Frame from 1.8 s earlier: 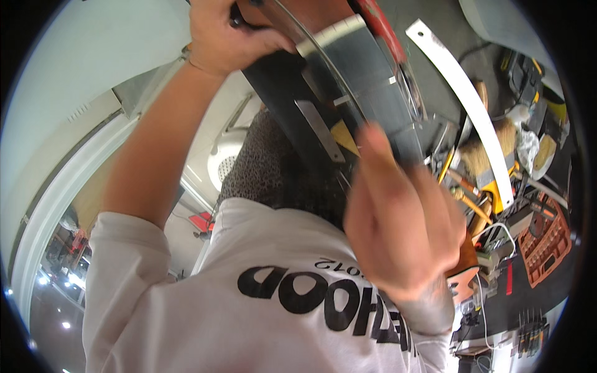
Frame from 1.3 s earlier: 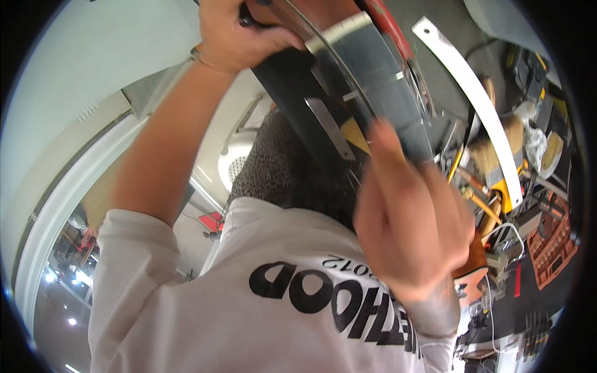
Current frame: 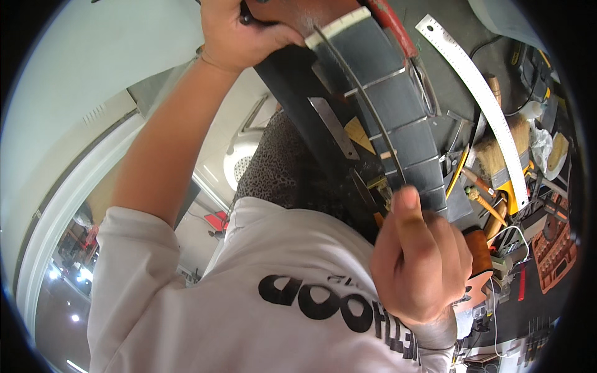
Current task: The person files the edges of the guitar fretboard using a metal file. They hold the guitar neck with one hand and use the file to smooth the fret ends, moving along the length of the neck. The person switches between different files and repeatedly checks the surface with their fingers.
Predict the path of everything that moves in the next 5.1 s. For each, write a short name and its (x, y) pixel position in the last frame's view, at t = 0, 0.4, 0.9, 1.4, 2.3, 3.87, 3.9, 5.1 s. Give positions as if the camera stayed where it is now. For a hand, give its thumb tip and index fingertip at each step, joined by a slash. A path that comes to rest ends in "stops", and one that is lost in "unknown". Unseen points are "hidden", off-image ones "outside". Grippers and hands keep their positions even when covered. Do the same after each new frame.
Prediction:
blue-handled metal file: (384, 135) (364, 107) (375, 121) (380, 138) (408, 265) hidden hidden hidden
short flat steel blade with a hole: (335, 127) (335, 127) (335, 127) (335, 127) (335, 127) (335, 127) (334, 122) (403, 131)
left hand: (307, 26)/outside (310, 26)/outside (311, 24)/outside (306, 17)/outside (294, 58)/outside (219, 60)/(223, 49) (218, 52)/(221, 40) (270, 59)/(308, 31)
right hand: (402, 179)/(395, 158) (396, 172)/(390, 148) (394, 175)/(386, 149) (394, 178)/(386, 139) (399, 288)/(421, 286) (344, 161)/(359, 151) (345, 154)/(360, 145) (420, 199)/(452, 185)

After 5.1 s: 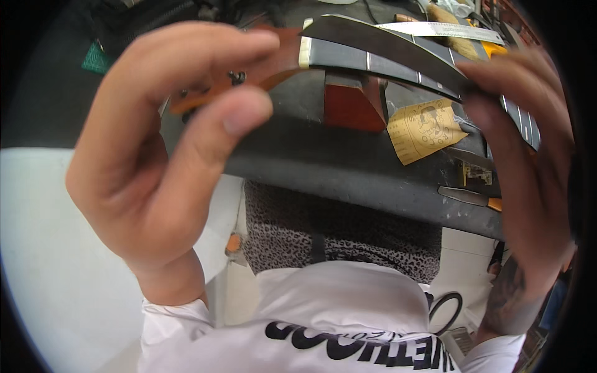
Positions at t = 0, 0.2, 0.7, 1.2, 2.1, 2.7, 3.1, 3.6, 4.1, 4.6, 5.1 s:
short flat steel blade with a hole: (392, 47) (342, 24) (329, 52) (336, 54) (331, 52) (331, 57) (330, 54) (334, 45) (333, 55) stops
left hand: (246, 100)/(253, 50) (259, 63)/(258, 27) (258, 69)/(265, 49) (261, 73)/(269, 57) (260, 70)/(266, 54) (260, 73)/(268, 59) (265, 65)/(265, 58) (271, 59)/(269, 51) (267, 68)/(266, 60) (277, 67)/(276, 59) (270, 66)/(270, 58)
right hand: (477, 97)/(462, 47) (423, 73)/(400, 33) (414, 69)/(397, 41) unknown

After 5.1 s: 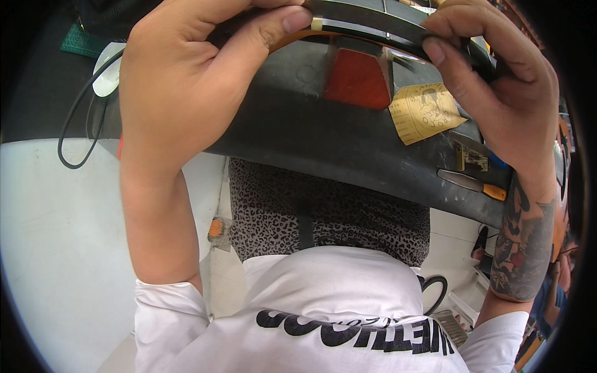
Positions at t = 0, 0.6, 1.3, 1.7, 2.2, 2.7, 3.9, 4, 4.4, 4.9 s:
short flat steel blade with a hole: (368, 18) (366, 21) (370, 20) (377, 18) (368, 6) (370, 9) (366, 10) (364, 10) (456, 50) (410, 170)
left hand: (290, 20)/(292, 11) (279, 29)/(287, 12) (296, 13)/(297, 7) (300, 7)/(299, 3) (294, 2)/outside (292, 5)/(290, 5) (293, 6)/(292, 5) (292, 5)/(291, 2) (267, 11)/outside (265, 91)/(190, 43)
right hand: (447, 51)/(441, 35) (448, 50)/(443, 36) (446, 51)/(441, 37) (447, 52)/(444, 39) (444, 44)/(441, 33) (444, 45)/(442, 34) (441, 39)/(440, 30) (438, 36)/(437, 27) (500, 117)/(502, 94) (432, 195)/(441, 174)

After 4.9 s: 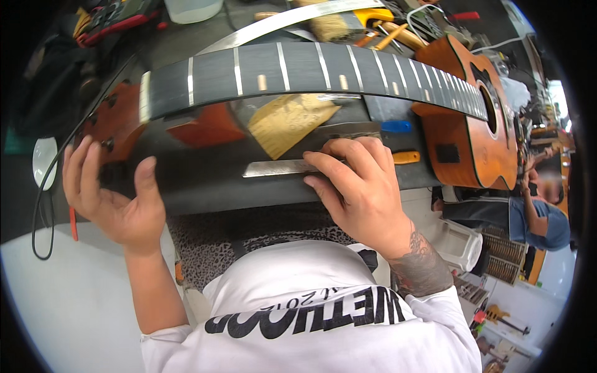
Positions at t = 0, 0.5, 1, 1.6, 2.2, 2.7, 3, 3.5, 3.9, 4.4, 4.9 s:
short flat steel blade with a hole: (287, 167) (268, 167) stops
red-handled metal file: (72, 209) (72, 209) (72, 209) (77, 203) (299, 205) (373, 221) (378, 213) (358, 197) (417, 116) (293, 60) (308, 22)
left hand: (149, 154)/(90, 143) (120, 160)/(77, 146) (110, 194)/(89, 188) (89, 233)/(84, 229) (272, 256)/(260, 244) (337, 167)/(326, 115) (359, 154)/(350, 116) (351, 182)/(327, 135) (173, 157)/(93, 119) (201, 122)/(106, 147) (197, 110)/(126, 137)
right hand: (323, 179)/(320, 159) (418, 163)/(423, 151) (406, 171)/(415, 150) (390, 186)/(391, 162) (292, 255)/(275, 222) (381, 207)/(380, 251) (400, 185)/(378, 252) (378, 234)/(341, 207) (436, 157)/(417, 126) (377, 64)/(305, 35) (381, 46)/(313, 9)

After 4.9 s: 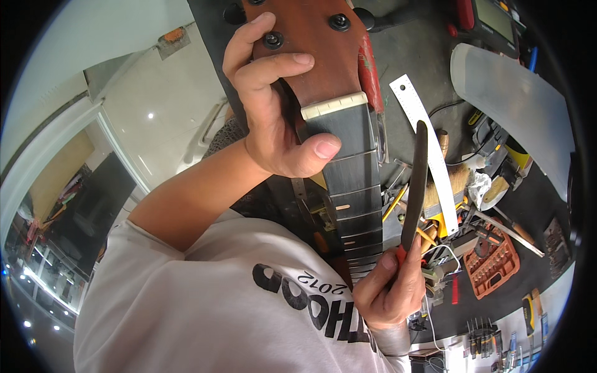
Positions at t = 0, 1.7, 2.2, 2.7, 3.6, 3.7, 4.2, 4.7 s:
red-handled metal file: (412, 214) (378, 208) (380, 207) (377, 208) (357, 220) (355, 223) (354, 222) (351, 219)
left hand: (329, 149)/(295, 50) (336, 143)/(312, 52) unknown
right hand: (388, 258)/(414, 231) (374, 250)/(389, 221) (373, 250)/(390, 221) (374, 252)/(389, 223) (366, 266)/(373, 235) (364, 267)/(372, 238) (359, 264)/(370, 235) (357, 264)/(367, 234)

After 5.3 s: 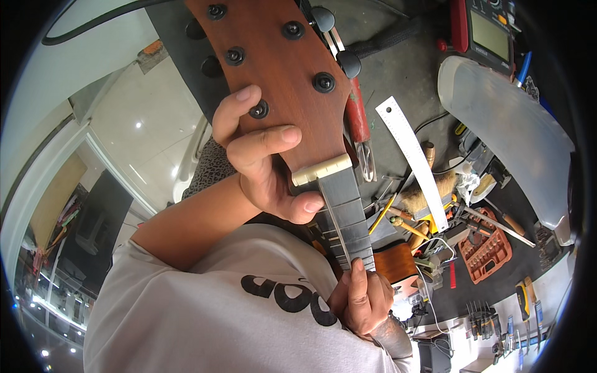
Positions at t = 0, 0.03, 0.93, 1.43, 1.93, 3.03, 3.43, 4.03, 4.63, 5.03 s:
red-handled metal file: (342, 242) (342, 242) (341, 239) (341, 239) (340, 234) (355, 243) (354, 241) (348, 240) stops

